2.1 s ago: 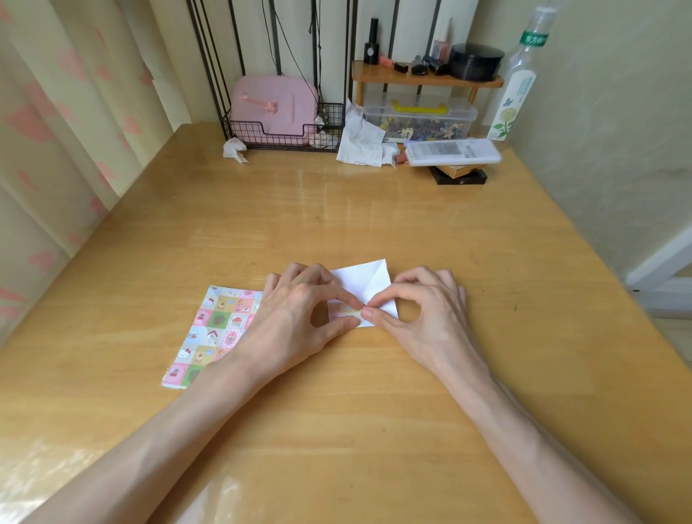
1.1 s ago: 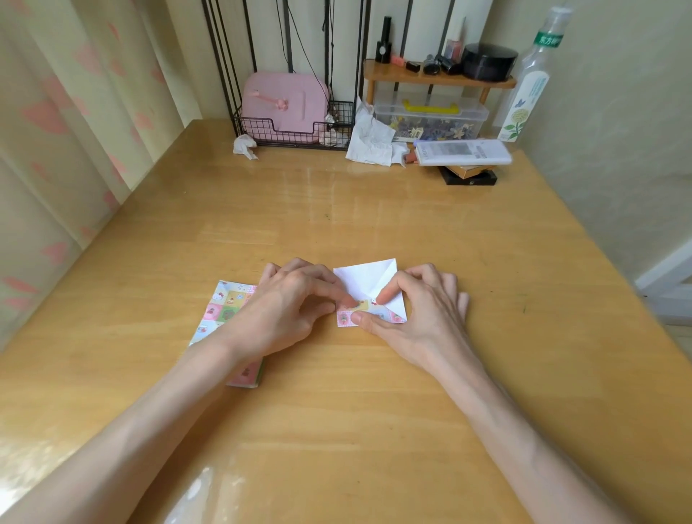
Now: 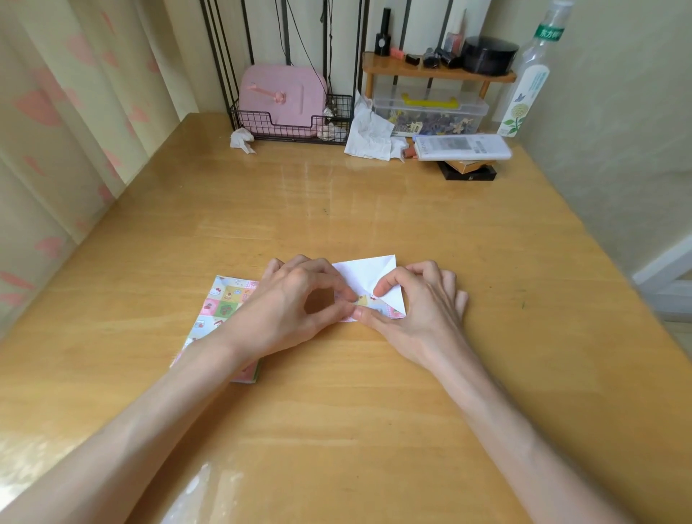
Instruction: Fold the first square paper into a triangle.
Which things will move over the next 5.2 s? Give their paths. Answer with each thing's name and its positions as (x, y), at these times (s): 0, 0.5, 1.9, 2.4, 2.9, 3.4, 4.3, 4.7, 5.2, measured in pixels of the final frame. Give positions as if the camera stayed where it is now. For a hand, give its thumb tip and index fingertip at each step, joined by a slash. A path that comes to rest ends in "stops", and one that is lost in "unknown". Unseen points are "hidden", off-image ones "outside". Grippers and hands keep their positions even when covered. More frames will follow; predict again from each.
pink patterned square origami paper: (368, 290) (369, 290) (380, 294) (376, 299) stops
left hand: (356, 306)/(353, 300) (365, 314)/(353, 302) (377, 318)/(375, 301) (365, 310)/(352, 314) (359, 298)/(331, 309) (358, 301)/(324, 311) (361, 304)/(366, 298) (361, 307)/(360, 300) (340, 305)/(360, 301)
right hand: (350, 312)/(379, 296) (370, 305)/(394, 257) (408, 305)/(401, 296) (382, 300)/(382, 305) (381, 293)/(382, 272) (378, 291)/(379, 287) (372, 291)/(378, 285) (374, 290)/(375, 291) (359, 297)/(376, 289)

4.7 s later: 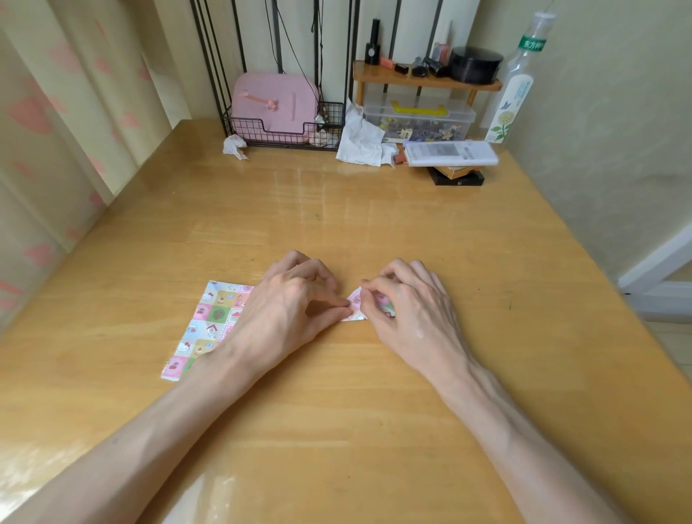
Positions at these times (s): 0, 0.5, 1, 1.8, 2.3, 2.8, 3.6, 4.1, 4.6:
left hand: (352, 310)/(351, 303) (331, 309)/(351, 305) (351, 315)/(349, 296) (356, 314)/(347, 305) (343, 319)/(347, 306) (336, 312)/(350, 305) (343, 312)/(347, 303) stops
right hand: (365, 293)/(366, 294) (350, 300)/(367, 292) (353, 300)/(365, 290) (356, 301)/(366, 289) (349, 304)/(364, 287) (337, 314)/(363, 286) (345, 306)/(363, 282) (356, 304)/(382, 262) (371, 306)/(400, 261)

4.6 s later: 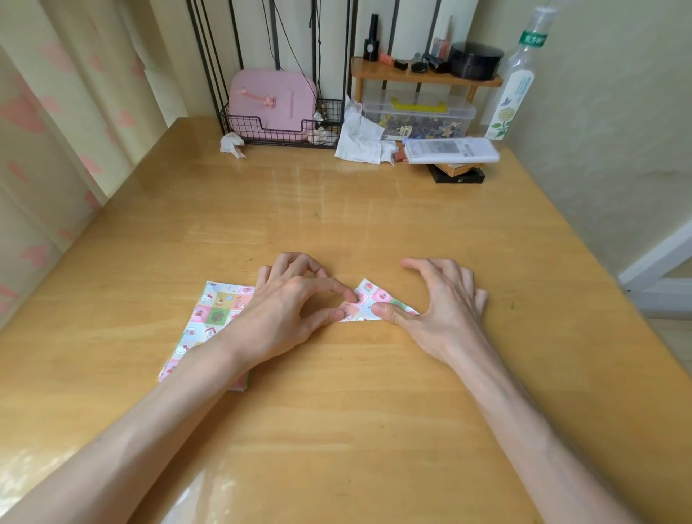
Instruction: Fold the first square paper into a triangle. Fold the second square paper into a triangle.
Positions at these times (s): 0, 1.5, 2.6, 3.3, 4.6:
pink patterned square origami paper: (370, 304) (365, 304) (346, 306) (340, 278) (329, 237)
left hand: (347, 310)/(359, 294) (349, 299)/(347, 288) (353, 265)/(332, 297) (339, 267)/(319, 301) (232, 223)/(238, 227)
right hand: (372, 306)/(400, 261) (374, 297)/(380, 295) (356, 285)/(358, 301) (372, 276)/(366, 289) (344, 234)/(341, 232)

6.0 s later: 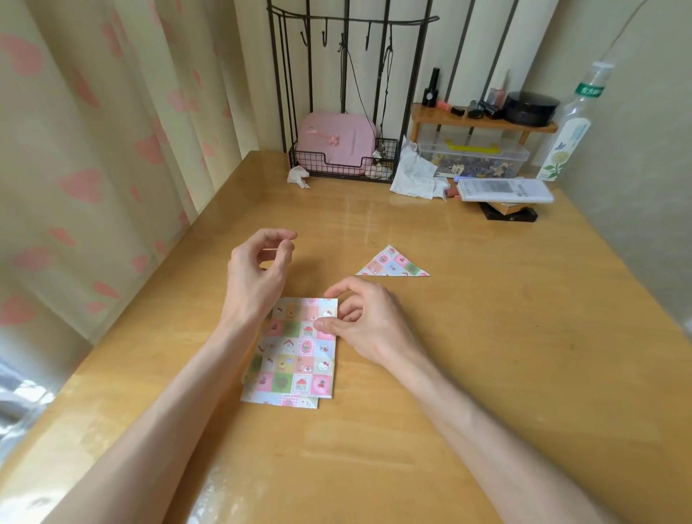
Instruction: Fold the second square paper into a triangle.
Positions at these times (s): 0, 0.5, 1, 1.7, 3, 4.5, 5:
pink patterned square origami paper: (298, 346) (335, 305) (434, 312) (438, 343) (438, 333) (438, 335) (443, 340)
left hand: (287, 240)/(297, 237) (314, 237)/(322, 234) (371, 312)/(385, 311) (390, 349)/(401, 350) (422, 352)/(425, 339) (420, 351)/(420, 335) (429, 336)/(418, 338)
right hand: (311, 326)/(327, 305) (370, 277)/(376, 275) (471, 331)/(466, 324) (462, 359)/(453, 350) (448, 339)/(440, 339) stops

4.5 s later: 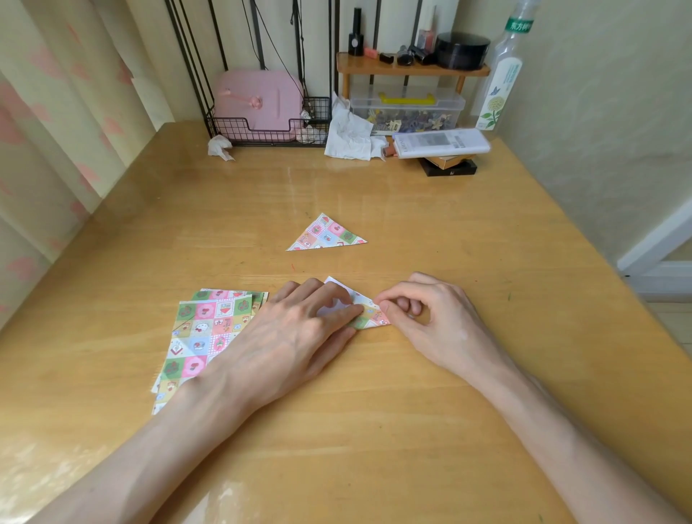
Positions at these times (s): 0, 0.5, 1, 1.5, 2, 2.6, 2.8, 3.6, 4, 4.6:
left hand: (353, 325)/(356, 307) (362, 307)/(353, 310) stops
right hand: (386, 305)/(376, 306) (385, 307)/(377, 306) (385, 307)/(377, 307) (384, 309)/(377, 307) (391, 298)/(389, 277) (394, 307)/(387, 279) (401, 307)/(392, 282) (382, 309)/(387, 286) (390, 302)/(388, 286) (388, 302)/(390, 288)

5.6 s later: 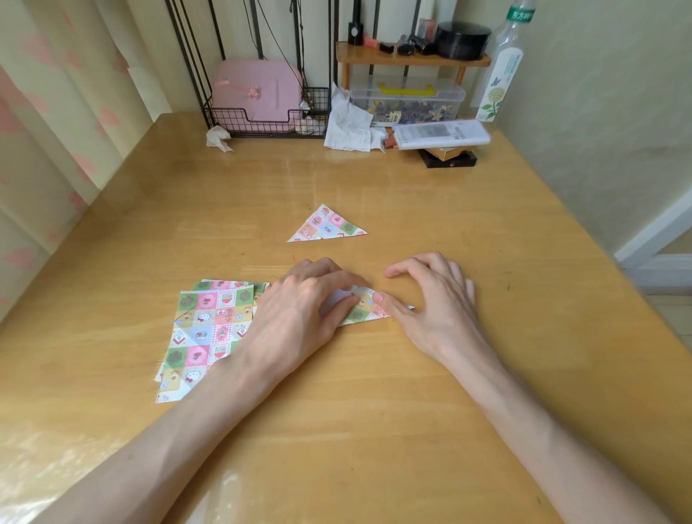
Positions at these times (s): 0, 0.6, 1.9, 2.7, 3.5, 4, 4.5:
pink patterned square origami paper: (363, 305) (361, 299) (356, 302) (350, 302) (332, 303) stops
left hand: (358, 296)/(365, 287) (355, 330)/(370, 312) (353, 322)/(348, 313) (342, 326)/(344, 310) (313, 312)/(341, 308) stops
right hand: (374, 294)/(385, 274) (376, 295)/(386, 275) (367, 303)/(376, 277) (368, 304)/(374, 277) (326, 324)/(354, 314) (315, 319)/(348, 308) (311, 322)/(348, 307)

